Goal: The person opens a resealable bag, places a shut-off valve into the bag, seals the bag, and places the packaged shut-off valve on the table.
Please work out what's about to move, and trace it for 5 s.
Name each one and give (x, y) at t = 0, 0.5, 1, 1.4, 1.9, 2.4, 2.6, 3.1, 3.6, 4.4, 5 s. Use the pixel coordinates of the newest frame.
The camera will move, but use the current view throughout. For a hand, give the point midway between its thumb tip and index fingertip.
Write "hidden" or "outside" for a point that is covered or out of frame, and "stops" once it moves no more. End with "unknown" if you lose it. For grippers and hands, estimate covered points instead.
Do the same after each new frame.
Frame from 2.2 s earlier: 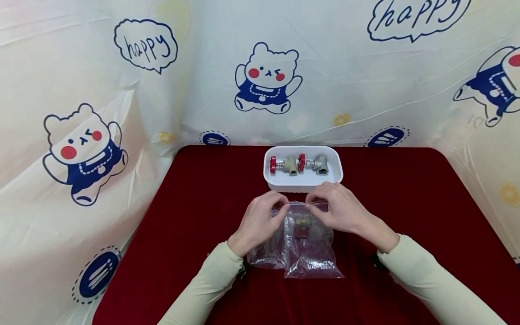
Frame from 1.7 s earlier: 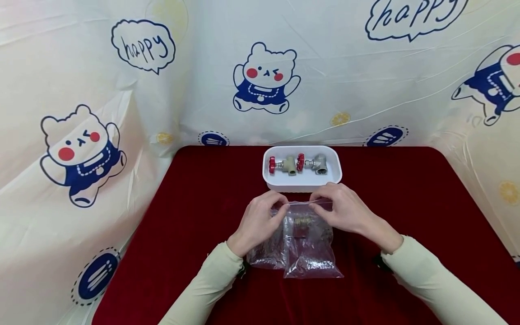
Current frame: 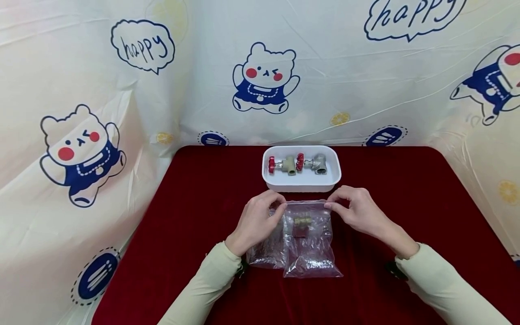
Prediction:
clear zip bag containing brass valve: (306, 224) (306, 224) (306, 223) (305, 222) (306, 224) (304, 226) (305, 225) (318, 213) (337, 202) (378, 184) (400, 175)
left hand: (279, 206) (293, 206) (289, 208) (286, 208) (283, 210) (275, 207) (272, 208) (274, 212) stops
right hand: (320, 207) (298, 205) (298, 207) (305, 207) (296, 211) (297, 212) (299, 210) (315, 199) (339, 190) (381, 171) (407, 160)

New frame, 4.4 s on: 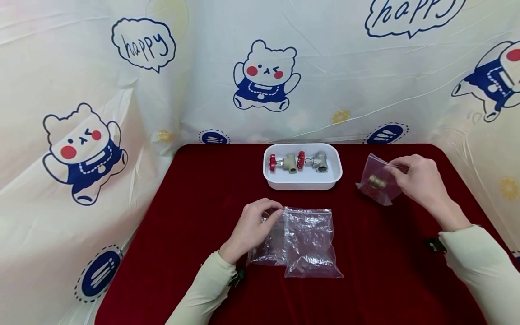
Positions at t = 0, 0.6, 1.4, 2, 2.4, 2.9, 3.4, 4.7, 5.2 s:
clear zip bag containing brass valve: (379, 181) (401, 171) (407, 167) (415, 167) stops
clear zip bag: (310, 243) (310, 243) (310, 243) (310, 243) (310, 243) (310, 243) (311, 242) (314, 232) (317, 212)
right hand: (382, 168) (408, 157) (417, 157) (396, 156) (336, 197) (316, 209) (314, 215) (322, 202) (329, 190)

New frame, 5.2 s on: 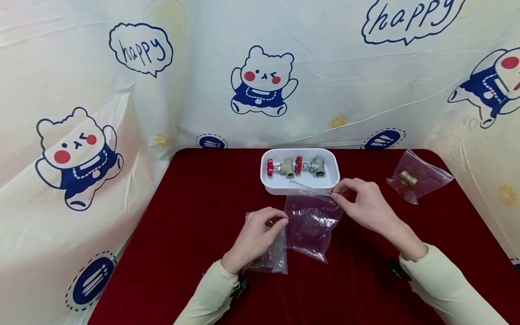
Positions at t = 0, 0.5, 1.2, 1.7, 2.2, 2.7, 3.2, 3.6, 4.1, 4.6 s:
clear zip bag: (312, 222) (297, 220) (291, 221) (299, 226) (299, 228) (299, 231) (297, 234) stops
left hand: (281, 221) (288, 214) (284, 215) (293, 224) (290, 231) (290, 235) (286, 238) (286, 236) stops
right hand: (327, 196) (309, 214) (293, 232) (292, 227) (294, 229) (291, 234) stops

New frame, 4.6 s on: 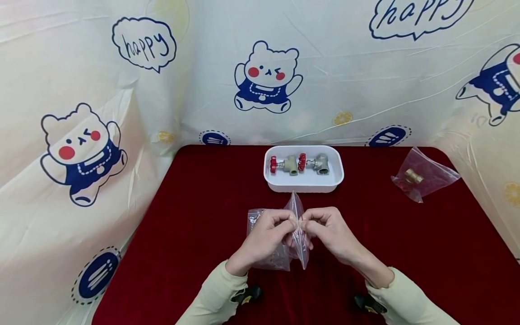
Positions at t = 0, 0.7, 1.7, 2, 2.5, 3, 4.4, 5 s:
clear zip bag: (299, 231) (298, 230) (301, 229) (301, 229) (303, 231) (303, 226) (309, 217) (306, 219)
left hand: (288, 230) (288, 229) (292, 219) (291, 220) (289, 219) (283, 216) (281, 227) (301, 218)
right hand: (293, 230) (294, 229) (294, 226) (294, 219) (295, 218) (302, 215) (315, 216) (300, 214)

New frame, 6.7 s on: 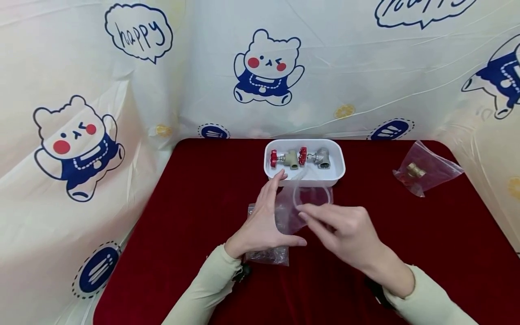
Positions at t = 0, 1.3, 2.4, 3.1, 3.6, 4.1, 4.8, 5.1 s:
clear zip bag: (304, 202) (292, 206) (298, 206) (296, 206) (299, 207) (300, 205) (298, 203) (298, 201)
silver valve with red handwheel: (315, 158) (315, 158) (313, 162) (311, 166) (312, 161) (312, 158) (322, 148) (322, 149)
left hand: (287, 206) (289, 200) (295, 201) (293, 201) (295, 199) (296, 197) (294, 194) (294, 191)
right hand: (294, 215) (312, 144) (314, 163) (314, 170) (310, 161) (310, 152) (320, 140) (322, 139)

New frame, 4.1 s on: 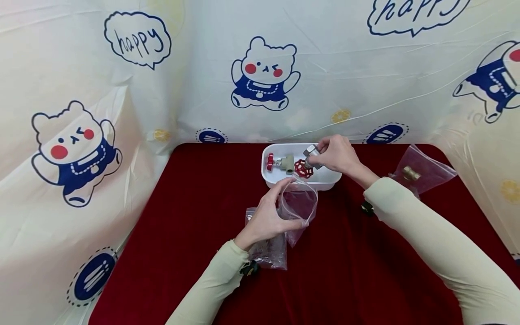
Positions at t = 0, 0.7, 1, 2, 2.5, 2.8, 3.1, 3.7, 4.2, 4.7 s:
silver valve with red handwheel: (309, 162) (318, 151) (317, 152) (306, 177) (301, 180) (300, 184) (296, 187) (291, 192) (288, 197) (285, 200)
right hand: (307, 156) (316, 144) (318, 143) (303, 168) (298, 176) (295, 181) (293, 186) (290, 195) (287, 200) (284, 204)

